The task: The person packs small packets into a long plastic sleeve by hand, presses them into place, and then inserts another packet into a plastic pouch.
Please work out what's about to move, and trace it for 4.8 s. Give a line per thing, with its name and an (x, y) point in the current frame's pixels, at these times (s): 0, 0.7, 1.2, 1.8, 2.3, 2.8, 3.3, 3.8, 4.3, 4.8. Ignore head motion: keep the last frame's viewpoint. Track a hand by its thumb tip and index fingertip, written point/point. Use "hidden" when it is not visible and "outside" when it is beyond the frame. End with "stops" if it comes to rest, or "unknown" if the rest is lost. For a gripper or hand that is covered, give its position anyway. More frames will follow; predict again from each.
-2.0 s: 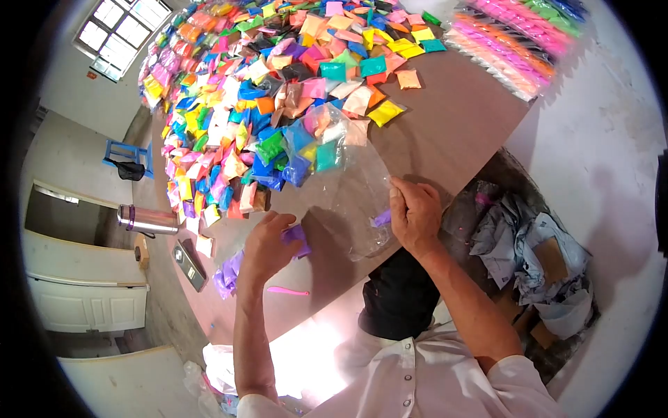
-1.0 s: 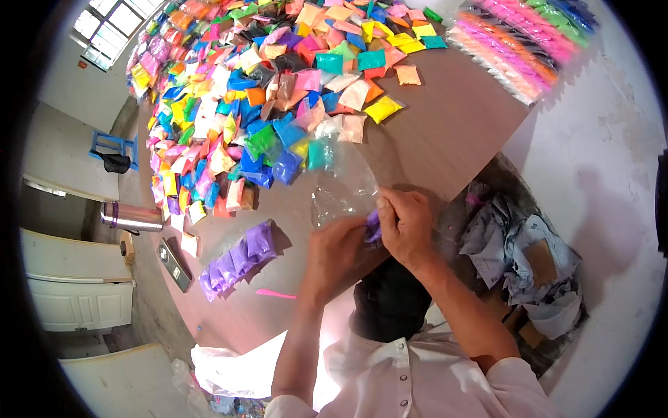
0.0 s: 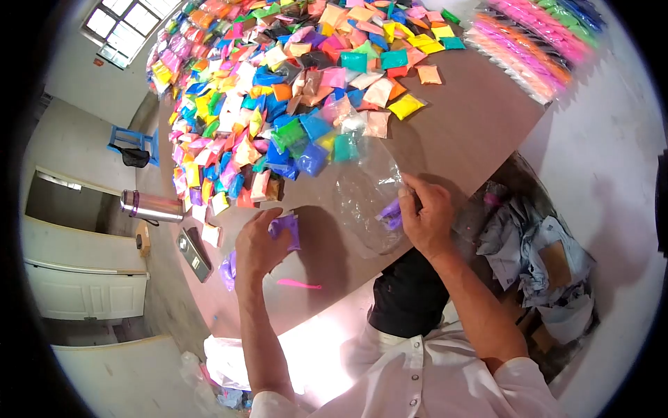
long clear plastic sleeve: (367, 188) (369, 184) (367, 183) (363, 189) (365, 193) (365, 191) (360, 188) (354, 190) stops
purple clay packet: (390, 211) (392, 212) (391, 209) (388, 221) (390, 221) (389, 222) (391, 216) (388, 223) stops
purple clay packet: (280, 226) (381, 200) (388, 195) (384, 207) (385, 209) (385, 209) (385, 204) (383, 210) (380, 212) (379, 215)
purple clay packet: hidden (289, 235) (289, 235) (289, 235) (290, 230) (339, 217) (382, 192) (382, 198) stops
left hand: (281, 228)/(276, 210) (373, 209)/(362, 195) (376, 205)/(376, 194) (376, 218)/(368, 213) (289, 232)/(287, 219) (334, 225)/(324, 216) (363, 205)/(366, 194) (363, 213)/(364, 205) (362, 207)/(367, 196) (360, 209)/(363, 198)
right hand: (402, 193)/(403, 178) (405, 191)/(403, 178) (403, 190)/(402, 179) (395, 195)/(398, 185) (395, 196)/(398, 187) (396, 195)/(399, 187) (401, 191)/(399, 175) (391, 195)/(390, 181) stops

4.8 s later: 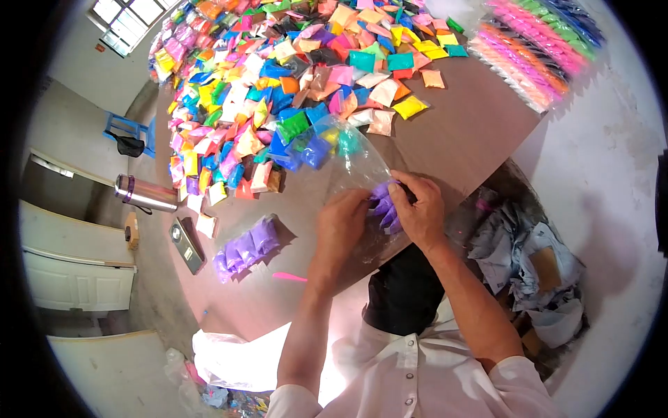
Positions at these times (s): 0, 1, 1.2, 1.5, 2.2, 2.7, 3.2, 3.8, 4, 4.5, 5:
purple clay packet: (263, 236) (305, 217) (348, 189) (374, 181) (376, 183) (372, 184) (373, 183) hidden hidden hidden hidden
purple clay packet: hidden hidden hidden hidden hidden hidden (260, 242) (364, 174) (369, 176) (364, 184) (360, 184)
left hand: (364, 202)/(367, 192) (295, 221)/(289, 210) (339, 201)/(330, 194) (359, 193)/(357, 180) (357, 198)/(358, 189) (255, 237)/(251, 225) (263, 251)/(257, 236) (356, 184)/(350, 171) (357, 185)/(356, 172) (353, 193)/(356, 182) (329, 211)/(326, 202)
right hand: (393, 186)/(393, 174) (393, 188)/(394, 177) (394, 187)/(395, 175) (394, 188)/(394, 167) (389, 190)/(387, 170) (390, 190)/(389, 170) (391, 190)/(390, 172) (392, 188)/(392, 165) (387, 186)/(387, 162) (377, 196)/(375, 171) (377, 196)/(374, 174)

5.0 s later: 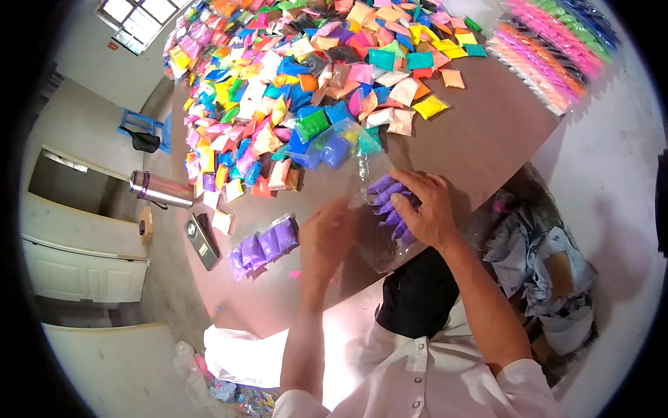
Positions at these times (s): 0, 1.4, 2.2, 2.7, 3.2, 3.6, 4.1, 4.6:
long clear plastic sleeve: (378, 196) (384, 191) (382, 194) (380, 198) (380, 199) (377, 197) (377, 190) (364, 205)
purple clay packet: (407, 238) (415, 232) (412, 233) (412, 236) (411, 237) (412, 236) (412, 231) (396, 248)
purple clay packet: (285, 234) (373, 175) (377, 173) (376, 174) (376, 176) (376, 175) hidden hidden
purple clay packet: (268, 245) (268, 245) (268, 245) (278, 244) (317, 236) (353, 174) (369, 162) (353, 180)
left hand: (348, 211)/(345, 202) (356, 185)/(354, 176) (337, 209)/(335, 199) (280, 243)/(272, 232) (308, 239)/(300, 227) (346, 181)/(340, 171) (348, 178)/(352, 166) (339, 195)/(342, 181)
right hand: (397, 197)/(394, 175) (398, 189)/(396, 159) (394, 189)/(391, 162) (393, 191)/(390, 163) (393, 193)/(391, 164) (393, 194)/(391, 164) (389, 189)/(386, 153) (368, 208)/(361, 171)

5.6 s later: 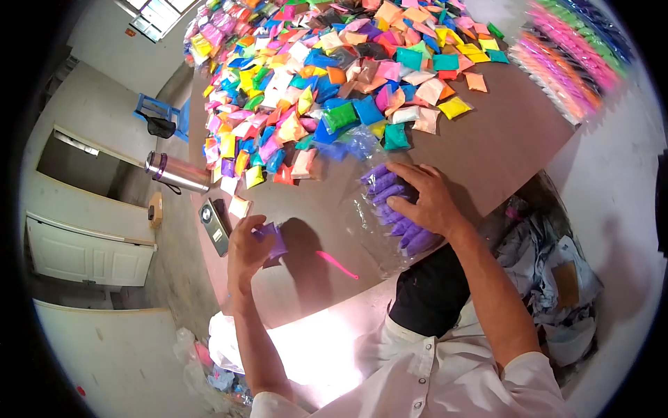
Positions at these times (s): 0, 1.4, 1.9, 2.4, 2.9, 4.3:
purple clay packet: (267, 236) (358, 167) (371, 164) (369, 162) (370, 163) hidden
purple clay packet: hidden (275, 234) (275, 234) (277, 240) (278, 245) (363, 165)
left hand: (267, 234)/(264, 220) (346, 181)/(343, 173) (355, 178)/(356, 166) (298, 219)/(295, 208) (273, 237)/(274, 223) (345, 178)/(348, 172)
right hand: (393, 201)/(389, 167) (392, 192)/(388, 156) (390, 183)/(384, 151) (389, 185)/(383, 154) (389, 185)/(384, 154) (383, 193)/(377, 153)

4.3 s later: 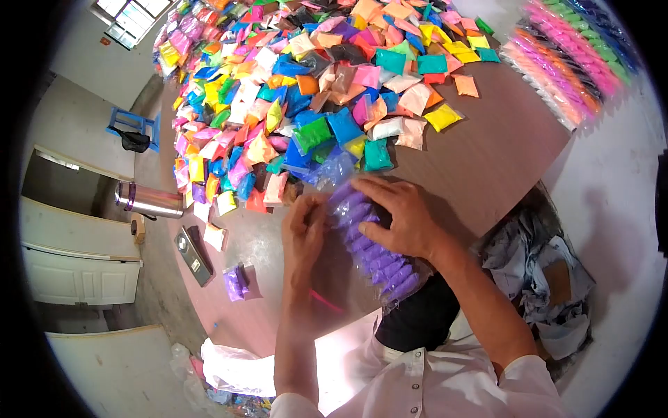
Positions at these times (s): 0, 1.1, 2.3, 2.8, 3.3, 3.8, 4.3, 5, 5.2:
long clear plastic sleeve: (367, 234) (360, 251) (360, 247) (358, 246) (358, 244) (359, 244) (358, 248) stops
purple clay packet: (401, 289) (402, 297) (402, 297) (400, 297) (398, 299) (393, 305) stops
purple clay packet: (340, 194) (327, 217) hidden hidden hidden hidden hidden hidden hidden
purple clay packet: (236, 282) (234, 281) (287, 219) (303, 217) (322, 203) (332, 198) stops
purple clay packet: hidden hidden (240, 285) (240, 285) (240, 285) (240, 285) (240, 285) (247, 284) (273, 241)
left hand: (322, 206)/(325, 200) (233, 280)/(220, 268) (291, 216)/(283, 211) (295, 225)/(289, 213) (310, 218)/(306, 201) (315, 211)/(320, 205) (295, 227)/(294, 214) (245, 283)/(238, 271) (266, 251)/(260, 246)
right hand: (365, 226)/(356, 181) (355, 229)/(347, 194) (356, 230)/(348, 194) (354, 229)/(347, 192) stops

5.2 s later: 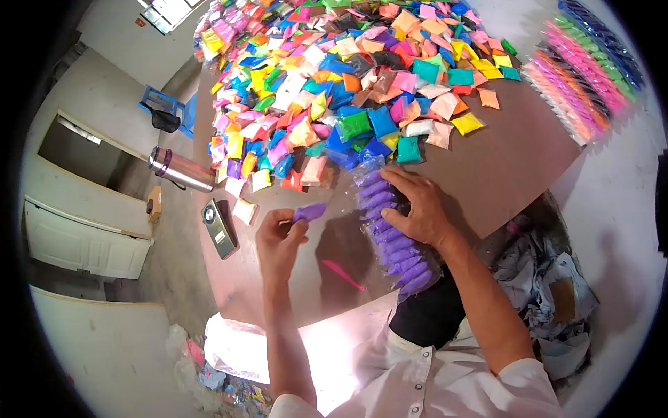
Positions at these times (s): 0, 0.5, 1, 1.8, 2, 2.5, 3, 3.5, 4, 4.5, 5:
long clear plastic sleeve: (388, 228) (386, 224) (388, 224) (388, 228) (386, 233) (384, 250) (380, 257) (355, 251) stops
pink plastic tool: (343, 276) (343, 276) (343, 276) (343, 276) (342, 277) (303, 282) (265, 285) (265, 285) (265, 285) hidden hidden
purple clay packet: (416, 283) (416, 282) (414, 279) (409, 287) (408, 291) (386, 305) (382, 311) (318, 289) (312, 283) (314, 284) (317, 291)
purple clay packet: hidden hidden (410, 271) (405, 277) (404, 280) (388, 295) (383, 301) hidden hidden hidden hidden
purple clay packet: (309, 212) (355, 179) (364, 177) (374, 168) (372, 171) (390, 186) (388, 195) (398, 211) stops
left hand: (301, 221)/(296, 216) (341, 194)/(339, 184) (346, 189)/(345, 178) (323, 235)/(321, 222) (338, 280)/(337, 270) (282, 286)/(271, 276) (372, 318)/(350, 296) (296, 278)/(297, 264) (335, 292)/(298, 261) (295, 267)/(294, 262) (300, 277)/(303, 268)
right hand: (388, 211)/(385, 172) (386, 212)/(386, 168) (387, 214)/(386, 164) (384, 199)/(390, 162) (384, 200)/(391, 166) (395, 217)/(410, 188) (408, 198)/(414, 172) (414, 221)/(420, 202) (415, 233)/(419, 214) stops

